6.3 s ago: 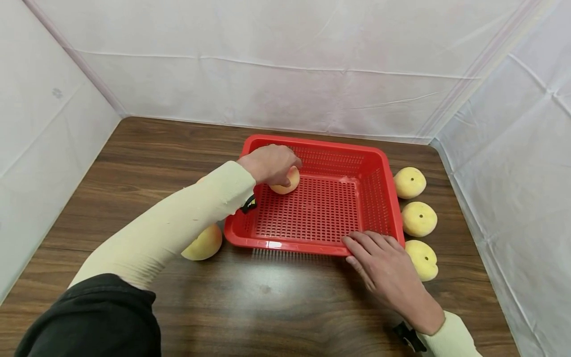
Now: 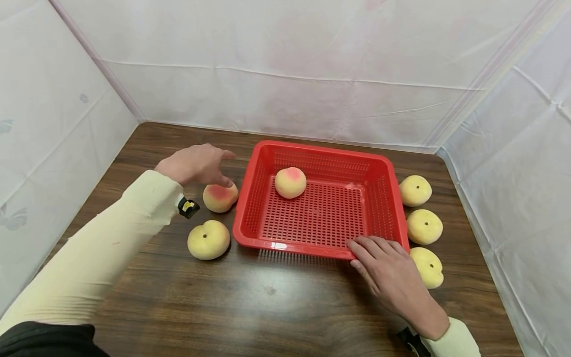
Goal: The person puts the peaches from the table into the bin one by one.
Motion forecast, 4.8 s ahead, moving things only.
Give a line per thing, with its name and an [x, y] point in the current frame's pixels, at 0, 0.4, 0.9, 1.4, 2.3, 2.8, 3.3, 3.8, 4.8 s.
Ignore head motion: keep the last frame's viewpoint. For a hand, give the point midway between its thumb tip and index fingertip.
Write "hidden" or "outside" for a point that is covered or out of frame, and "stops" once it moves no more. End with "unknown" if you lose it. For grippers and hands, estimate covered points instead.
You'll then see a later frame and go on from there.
left hand: [225, 171] [225, 178] [223, 183] [224, 189] [223, 202] [225, 201] [223, 202] [221, 201] [219, 194]

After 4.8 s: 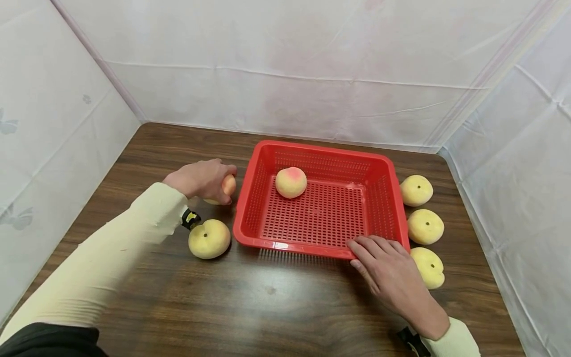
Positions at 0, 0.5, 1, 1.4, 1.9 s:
yellow peach with pink blush: [219, 189] [216, 184] [213, 181] [216, 178] [221, 175]
left hand: [220, 194] [215, 189] [214, 186] [216, 183] [221, 179]

